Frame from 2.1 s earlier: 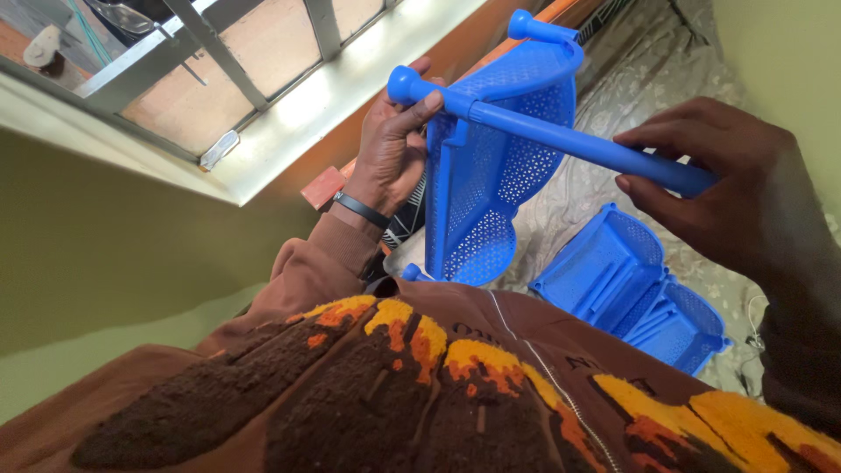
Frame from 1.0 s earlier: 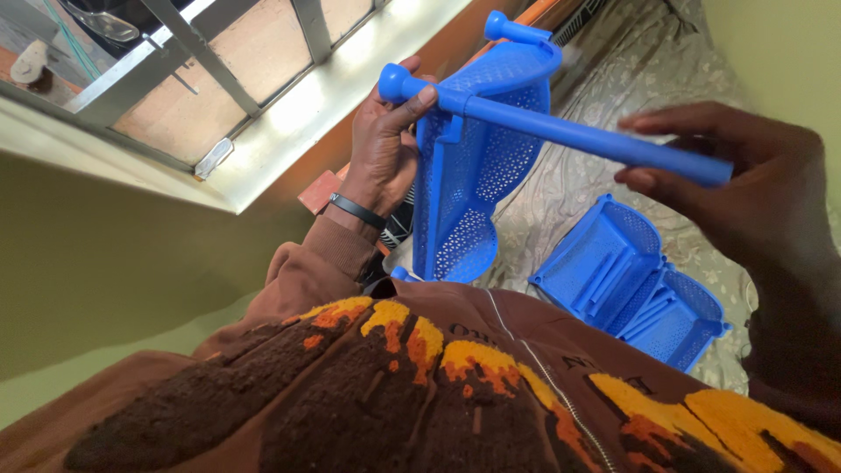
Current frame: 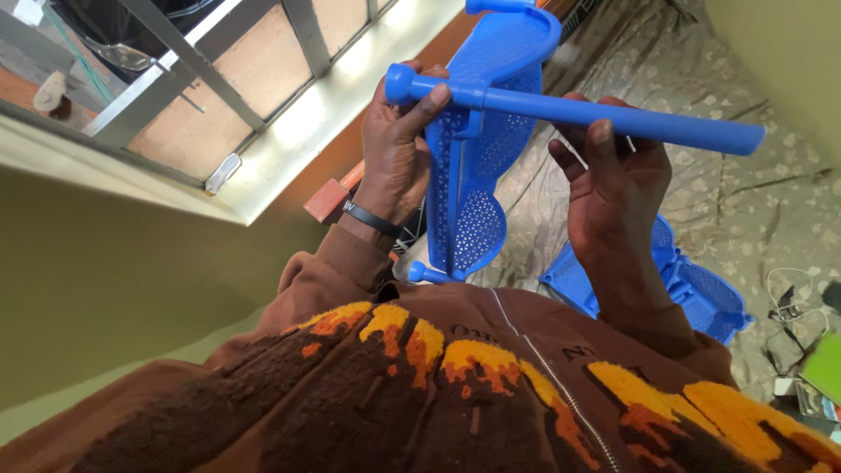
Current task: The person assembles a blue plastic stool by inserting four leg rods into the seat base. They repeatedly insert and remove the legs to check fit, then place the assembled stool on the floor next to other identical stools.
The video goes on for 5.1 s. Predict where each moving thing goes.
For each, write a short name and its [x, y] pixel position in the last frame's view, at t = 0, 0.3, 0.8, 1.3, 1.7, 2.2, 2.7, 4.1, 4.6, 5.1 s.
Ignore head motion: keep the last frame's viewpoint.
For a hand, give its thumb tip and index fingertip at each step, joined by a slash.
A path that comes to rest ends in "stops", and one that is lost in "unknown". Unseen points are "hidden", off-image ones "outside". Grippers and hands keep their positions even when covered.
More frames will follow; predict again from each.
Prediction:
blue perforated plastic basket: [481, 151] [479, 152] [483, 150] [477, 143] [481, 149] [478, 148] [480, 161] [483, 154] [551, 159] [570, 158]
blue plastic leg rod: [620, 120] [633, 124] [644, 121] [625, 142] [633, 125] [613, 163] [603, 172] [629, 134] [626, 96] [623, 64]
left hand: [441, 94]/[419, 63] [450, 96]/[427, 63] [460, 97]/[433, 63] [472, 105]/[444, 71] [461, 89]/[438, 53] [474, 93]/[452, 30] [494, 126]/[477, 93] [480, 51]/[472, 77] [481, 54]/[520, 75] [537, 85]/[581, 87]
right hand: [599, 121]/[610, 97] [596, 122]/[615, 102] [603, 114]/[618, 101] [594, 120]/[571, 125] [597, 141]/[611, 108] [585, 161]/[590, 143] [571, 185]/[573, 143] [552, 127]/[552, 130] unknown

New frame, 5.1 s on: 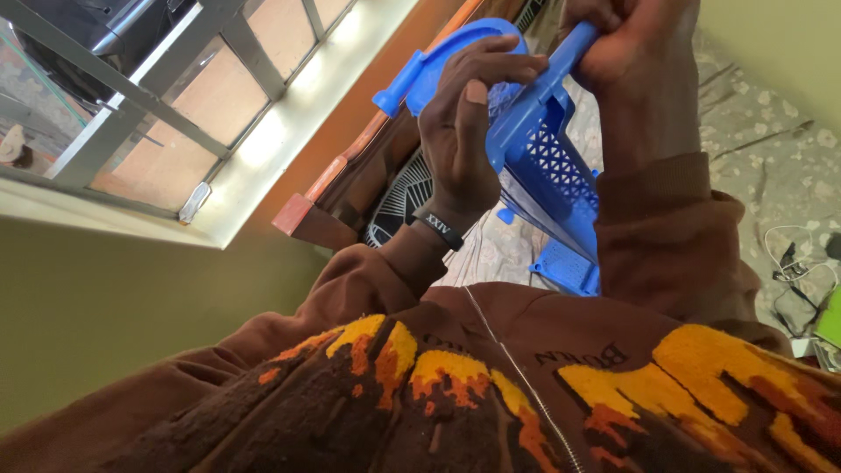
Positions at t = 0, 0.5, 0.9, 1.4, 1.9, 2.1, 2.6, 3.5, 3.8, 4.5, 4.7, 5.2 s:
blue perforated plastic basket: [532, 151] [515, 179] [517, 165] [467, 146] [477, 188] [479, 195] [474, 199] [458, 191] [463, 190] [462, 199] stops
blue plastic leg rod: [576, 46] [698, 30] [637, 17] [600, 95] [598, 164] [600, 176] [603, 198] [568, 152] [568, 141] [596, 159] [584, 169] [585, 187]
left hand: [469, 91]/[521, 82] [383, 62]/[412, 69] [541, 132]/[432, 65] [481, 94]/[430, 33] [483, 139]/[443, 73] [484, 148]/[442, 84] [488, 161]/[452, 91] [461, 133]/[418, 80] [460, 135]/[410, 73] [473, 138]/[430, 89] [477, 143]/[429, 83] [475, 136]/[438, 87]
right hand: outside outside/[658, 46] outside/[666, 9] [564, 129]/[593, 100] [548, 158]/[544, 126] [543, 169]/[543, 138] [553, 160]/[536, 189] [566, 174]/[564, 140] [576, 160]/[580, 132] [511, 139]/[542, 137] [519, 140]/[545, 149] [518, 141]/[520, 166]

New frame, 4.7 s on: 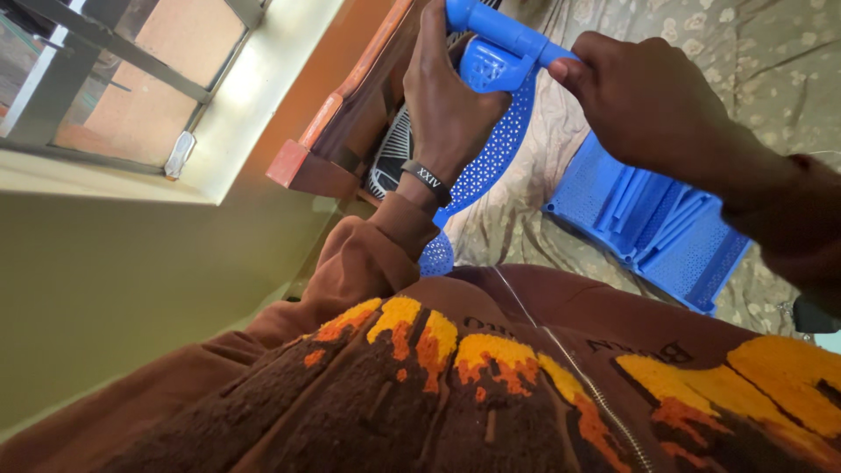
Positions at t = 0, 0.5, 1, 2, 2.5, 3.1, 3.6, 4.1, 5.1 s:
blue perforated plastic basket: [486, 147] [475, 142] [468, 140] [476, 147] [483, 160] [498, 152] [500, 153] [491, 126] [482, 114]
blue plastic leg rod: [637, 105] [636, 128] [612, 85] [606, 71] [597, 71] hidden hidden hidden hidden
left hand: [506, 75]/outside [502, 65]/[459, 1] [479, 64]/[438, 8] [487, 76]/[443, 4] [490, 85]/outside [484, 56]/[471, 9] [462, 139]/[437, 131] [454, 150]/[443, 140] [620, 183]/[627, 193]
right hand: [559, 69]/[588, 80] [559, 70]/[554, 103] [612, 113]/[612, 76] [580, 88]/[568, 58] [615, 76]/[614, 53] [578, 179]/[573, 171] [571, 178]/[568, 170] [550, 160]/[554, 144] [632, 226]/[620, 219]

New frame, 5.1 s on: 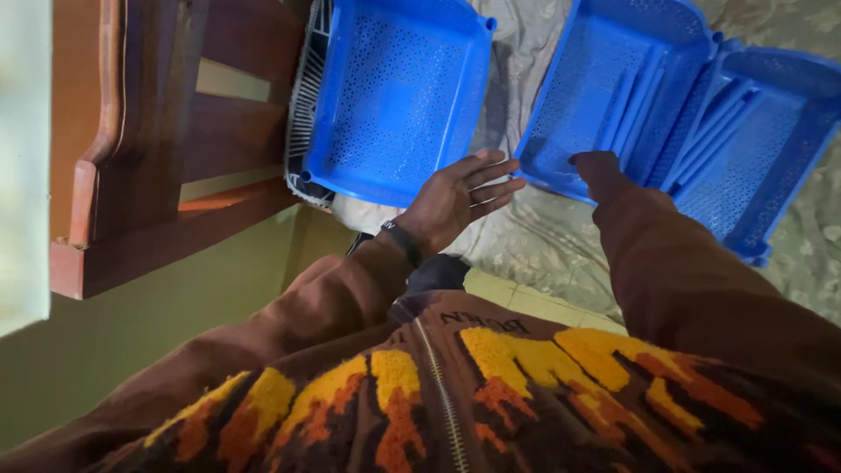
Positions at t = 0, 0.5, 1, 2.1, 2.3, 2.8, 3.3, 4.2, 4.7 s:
blue perforated plastic basket: [397, 99] [397, 99] [397, 99] [397, 99] [397, 99] [335, 109] [345, 99] [345, 113] [318, 103]
blue plastic leg rod: [616, 112] [592, 133] [577, 105] [373, 225] [396, 239] [408, 180] [419, 119] [475, 106] [445, 110]
left hand: [480, 153]/[503, 155] [471, 168]/[488, 174] [468, 185]/[482, 187] [275, 182]/[291, 180] [281, 185]/[302, 175] [298, 165]/[305, 170] [323, 147]/[294, 143] [257, 96]/[277, 112] [223, 79]/[271, 81]
right hand: [574, 163]/[562, 158] [571, 176]/[586, 177] [563, 116]/[565, 130] [335, 249]/[327, 268] [339, 247]/[336, 259] [359, 219]/[361, 215] [373, 175]/[386, 170] [391, 181]/[405, 175] [381, 199]/[388, 168]

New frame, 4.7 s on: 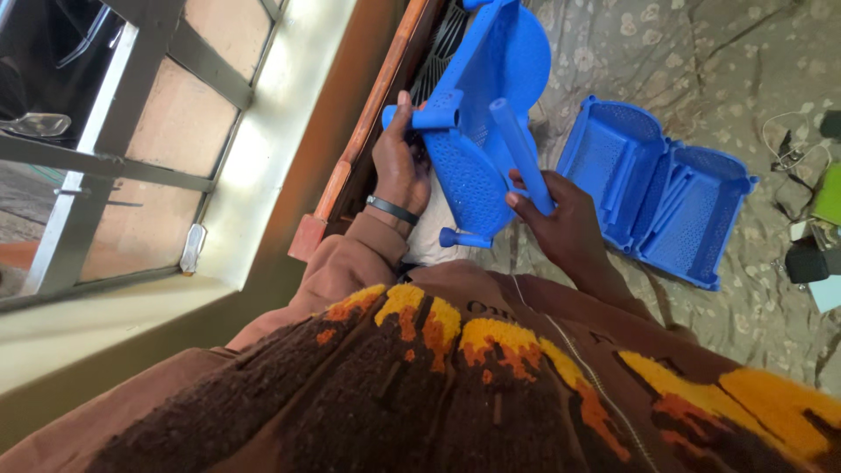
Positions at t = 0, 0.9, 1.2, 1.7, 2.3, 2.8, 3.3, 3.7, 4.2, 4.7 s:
blue perforated plastic basket: [484, 121] [464, 130] [461, 139] [471, 138] [471, 137] [461, 135] [452, 132] [454, 130] [454, 124] [443, 131]
blue plastic leg rod: [547, 17] [569, 57] [581, 38] [626, 10] [633, 11] [614, 19] [591, 23] [586, 24] [595, 29] [570, 57]
blue plastic leg rod: [522, 155] [440, 144] [456, 126] [488, 118] [494, 110] [503, 106] [506, 105] [502, 100] [510, 117] [499, 127]
left hand: [403, 96]/[429, 105] [454, 126]/[336, 55] [422, 106]/[315, 45] [391, 105]/[323, 55] [396, 107]/[328, 50] [400, 105]/[326, 45] [411, 104]/[324, 35] [414, 100]/[325, 29] [413, 97]/[316, 14] [419, 103]/[332, 30]
right hand: [511, 198]/[515, 178] [455, 183]/[459, 166] [476, 177]/[473, 141] [523, 156]/[515, 104] [532, 142]/[533, 108] [536, 140]/[538, 102] [538, 140]/[540, 102] [530, 135]/[539, 99] [544, 120]/[535, 133] [522, 148]/[524, 133]

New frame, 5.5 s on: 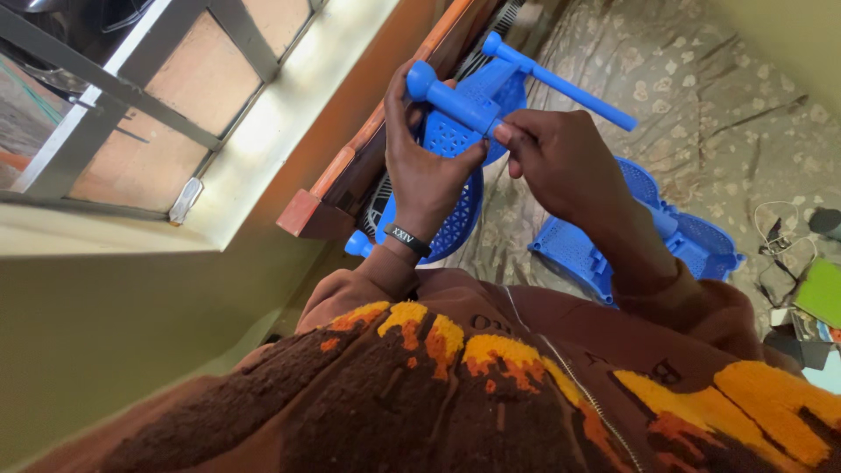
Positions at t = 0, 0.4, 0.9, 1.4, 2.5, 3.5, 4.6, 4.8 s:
blue perforated plastic basket: [449, 158] [452, 159] [454, 171] [481, 171] [474, 163] [460, 178] [462, 205] [461, 199]
blue plastic leg rod: [583, 97] [579, 86] [576, 115] [639, 143] [627, 142] [562, 59] [557, 104] [571, 96]
blue plastic leg rod: [578, 177] [582, 162] [544, 166] [549, 223] [559, 237] [564, 98] [628, 151] [625, 148]
left hand: [485, 136]/[410, 61] [484, 135]/[407, 66] [465, 141]/[395, 77] [479, 147]/[417, 72] [499, 153]/[432, 76] [455, 106]/[375, 83] [444, 58]/[439, 74] [459, 70]/[425, 60]
right hand: [496, 131]/[502, 148] [516, 152]/[528, 137] [532, 200]/[533, 145] [547, 217]/[511, 211] [540, 187]/[506, 212] [619, 112]/[579, 123] [467, 152]/[467, 131] [467, 151]/[469, 138]

